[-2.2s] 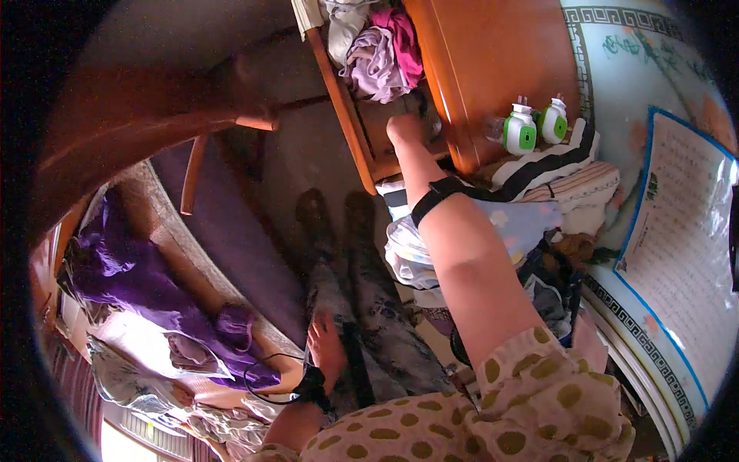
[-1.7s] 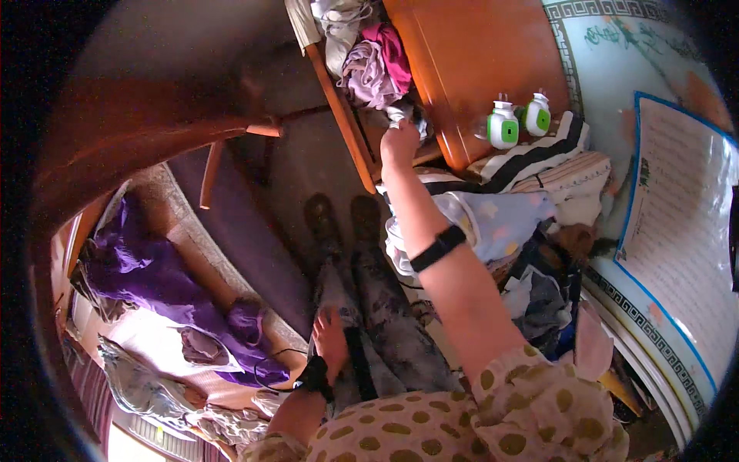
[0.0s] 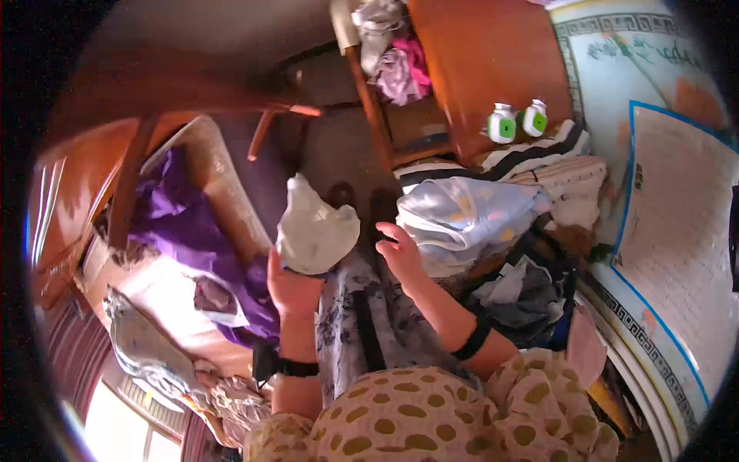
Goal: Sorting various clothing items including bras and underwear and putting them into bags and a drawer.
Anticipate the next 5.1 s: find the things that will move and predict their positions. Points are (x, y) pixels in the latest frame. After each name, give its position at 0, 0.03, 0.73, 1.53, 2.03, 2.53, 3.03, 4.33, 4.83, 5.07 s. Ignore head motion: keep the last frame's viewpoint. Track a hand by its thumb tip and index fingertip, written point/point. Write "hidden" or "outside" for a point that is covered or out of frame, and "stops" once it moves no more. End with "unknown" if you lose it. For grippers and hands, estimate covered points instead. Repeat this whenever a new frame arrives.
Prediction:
white underwear with blue waistband: (314, 231) (310, 232) (310, 278) (310, 337) (292, 334) (317, 339) (333, 331) (235, 338) (253, 333) (289, 265)
left hand: (272, 250)/(293, 228) (277, 251)/(297, 228) (268, 306)/(286, 275) (324, 370)/(315, 364) (296, 372)/(293, 366) (311, 384)/(307, 381) (315, 370)/(315, 366) (270, 359)/(258, 357) (252, 337)/(239, 332) (272, 336)/(265, 329)
right hand: (376, 244)/(378, 229) (373, 249)/(374, 232) (350, 286)/(348, 264) (333, 292)/(311, 281) (333, 301)/(309, 293) (360, 294)/(346, 281) (386, 297)/(372, 294) (279, 337)/(255, 324) (271, 324)/(253, 303) (311, 268)/(307, 248)

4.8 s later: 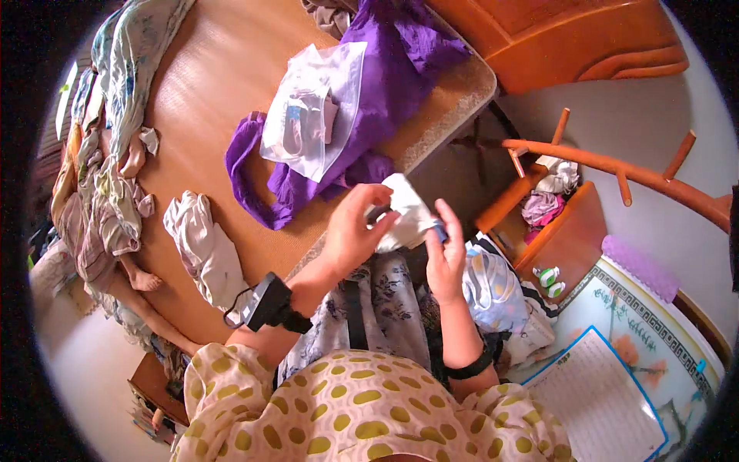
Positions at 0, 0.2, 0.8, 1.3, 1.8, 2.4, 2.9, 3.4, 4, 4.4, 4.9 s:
white underwear with blue waistband: (405, 215) (468, 218) (434, 228) (417, 207) (423, 198) (334, 116) (327, 88) (339, 97) stops
clear plastic zip bag: (312, 110) (312, 110) (312, 110) (312, 110) (312, 110) (315, 94) (315, 94) (336, 123) stops
lilac and magenta underwear bundle: (542, 209) (542, 209) (542, 209) (542, 209) (542, 209) (542, 209) (542, 209) (542, 209) (530, 211) (510, 231) (502, 238)
left hand: (394, 214)/(388, 195) (383, 230)/(379, 217) (379, 215)/(422, 238) (410, 217)/(425, 214) (381, 215)/(379, 211) (326, 143)/(313, 112) (325, 141)/(313, 112) (362, 285)/(367, 266) (351, 297)/(345, 266) stops
right hand: (431, 231)/(440, 204) (487, 239)/(492, 228) (480, 268)/(469, 251) (469, 256)/(459, 253) (436, 202)/(433, 194) (332, 107)/(329, 105) (332, 110)/(342, 99) (509, 229)/(512, 228) (539, 205)/(554, 183) (516, 226)/(520, 226) (502, 242)/(504, 246)

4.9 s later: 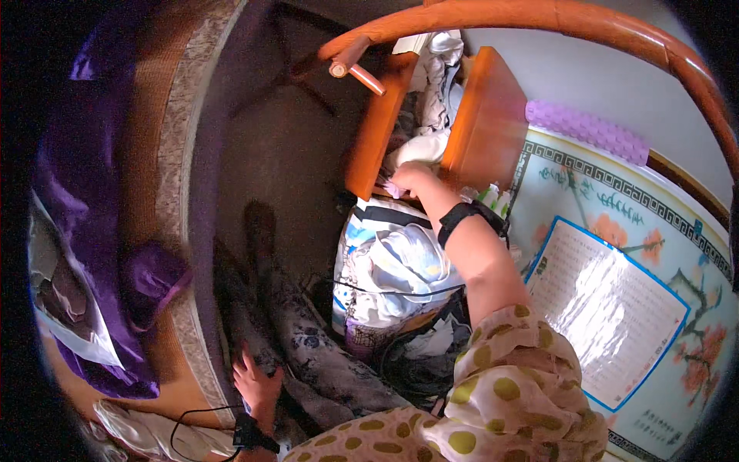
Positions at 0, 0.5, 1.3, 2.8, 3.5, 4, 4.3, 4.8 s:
pale pink underwear: (432, 111) (432, 111) (432, 111) (432, 111) (427, 113) (485, 163) (454, 206) (376, 376)
light grey garment: hidden (403, 130) (406, 133) (405, 165) stops
left hand: (275, 374)/(241, 348) (276, 374)/(241, 348) (278, 373)/(243, 347) (273, 375)/(240, 348) (275, 373)/(239, 349) (270, 373)/(236, 347) (281, 362)/(246, 338) (307, 330)/(310, 316)
right hand: (398, 184)/(404, 185) (404, 152)/(406, 152) (402, 143)/(411, 136) (392, 146)/(392, 148) (425, 119)/(425, 120) (517, 183)/(523, 181) (509, 215)/(512, 209) (471, 248)/(412, 236)

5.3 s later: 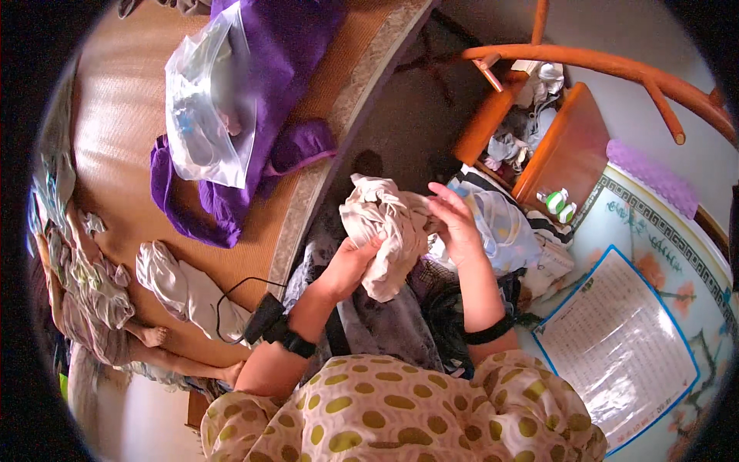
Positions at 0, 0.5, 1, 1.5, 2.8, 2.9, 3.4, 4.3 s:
pale pink underwear: (387, 231) (390, 204) (378, 240) (399, 241) (387, 231) (386, 233) (382, 228) (357, 297)
left hand: (380, 237)/(393, 232) (334, 251)/(353, 250) (405, 323)/(396, 323) (370, 325)/(364, 324) (307, 279)/(318, 267) (304, 281)/(316, 268) (297, 275)/(313, 260) (292, 341)/(300, 322)
right hand: (432, 204)/(432, 187) (474, 205)/(480, 199) (393, 215)/(395, 208) (438, 207)/(440, 201) (485, 241)/(498, 221) (485, 241)/(495, 222) (479, 251)/(485, 234) (444, 324)/(438, 309)

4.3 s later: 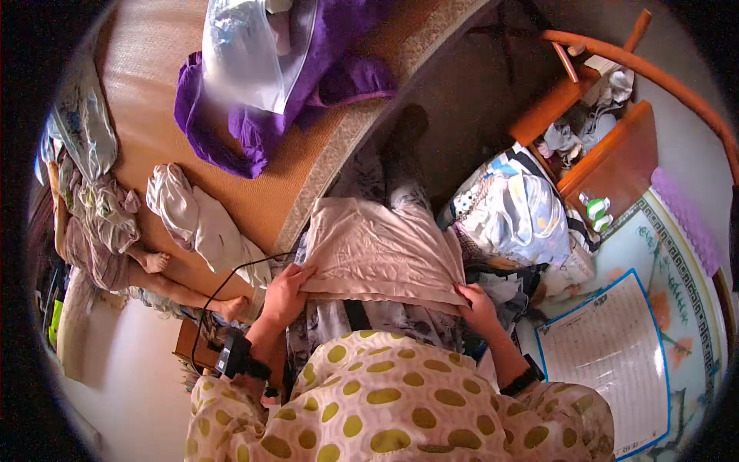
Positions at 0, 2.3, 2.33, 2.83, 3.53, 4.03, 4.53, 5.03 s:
pale pink underwear: (381, 254) (505, 219) (504, 219) (459, 214) (471, 222) (462, 208) (447, 181) (425, 152)
left hand: (302, 288)/(314, 269) (434, 196)/(471, 221) (430, 189)/(478, 216) (402, 172)/(430, 169) (448, 267)/(473, 248) (409, 231)/(417, 207) (314, 124)/(317, 109) (306, 121)/(307, 107)
right hand: (461, 301)/(459, 284) (530, 263)/(511, 238) (530, 267)/(511, 241) (514, 269)/(504, 248) (497, 244)/(475, 231) (471, 216)/(460, 208) (452, 191)/(445, 195) (429, 161)/(420, 155)

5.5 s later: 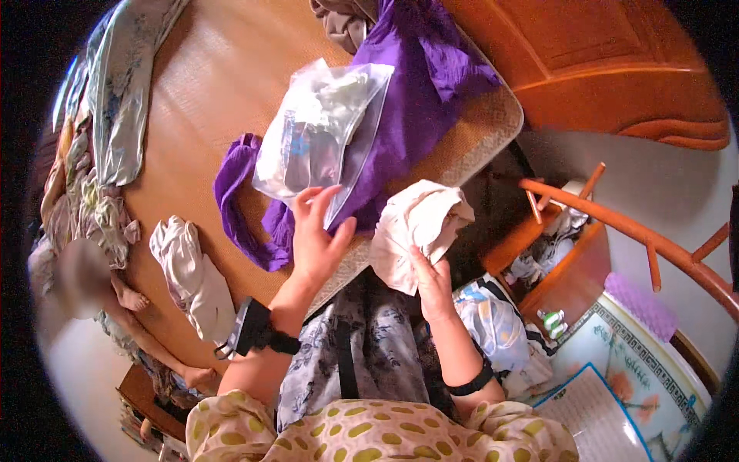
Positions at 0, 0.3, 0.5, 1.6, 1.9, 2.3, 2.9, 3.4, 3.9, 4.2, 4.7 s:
pale pink underwear: (416, 231) (397, 185) (374, 163) (311, 155) (294, 154) (279, 153) (302, 183) (314, 187) (323, 184) (321, 181) (330, 177)
clear plastic zip bag: (321, 136) (312, 132) (314, 129) (294, 127) (283, 135) (278, 146) (299, 187) (301, 193) (305, 190) (304, 189) (317, 189)
left hand: (349, 222)/(337, 189) (348, 201)/(339, 174) (342, 207)/(341, 182) (304, 206)/(279, 189) (306, 212)/(295, 205) (290, 222)/(280, 215) (323, 248)/(314, 246) (376, 209)/(383, 217) (373, 200)/(384, 206) (356, 207)/(363, 211) (285, 257)/(291, 258)
right hand: (412, 249)/(409, 237) (391, 211)/(387, 203) (361, 183)/(359, 178) (320, 153)/(312, 145) (304, 147)/(295, 143) (359, 118)/(359, 120) (370, 171)/(373, 175) (377, 196)/(382, 207) (381, 189)/(389, 197) (389, 180)/(399, 184) (420, 163)/(429, 169)

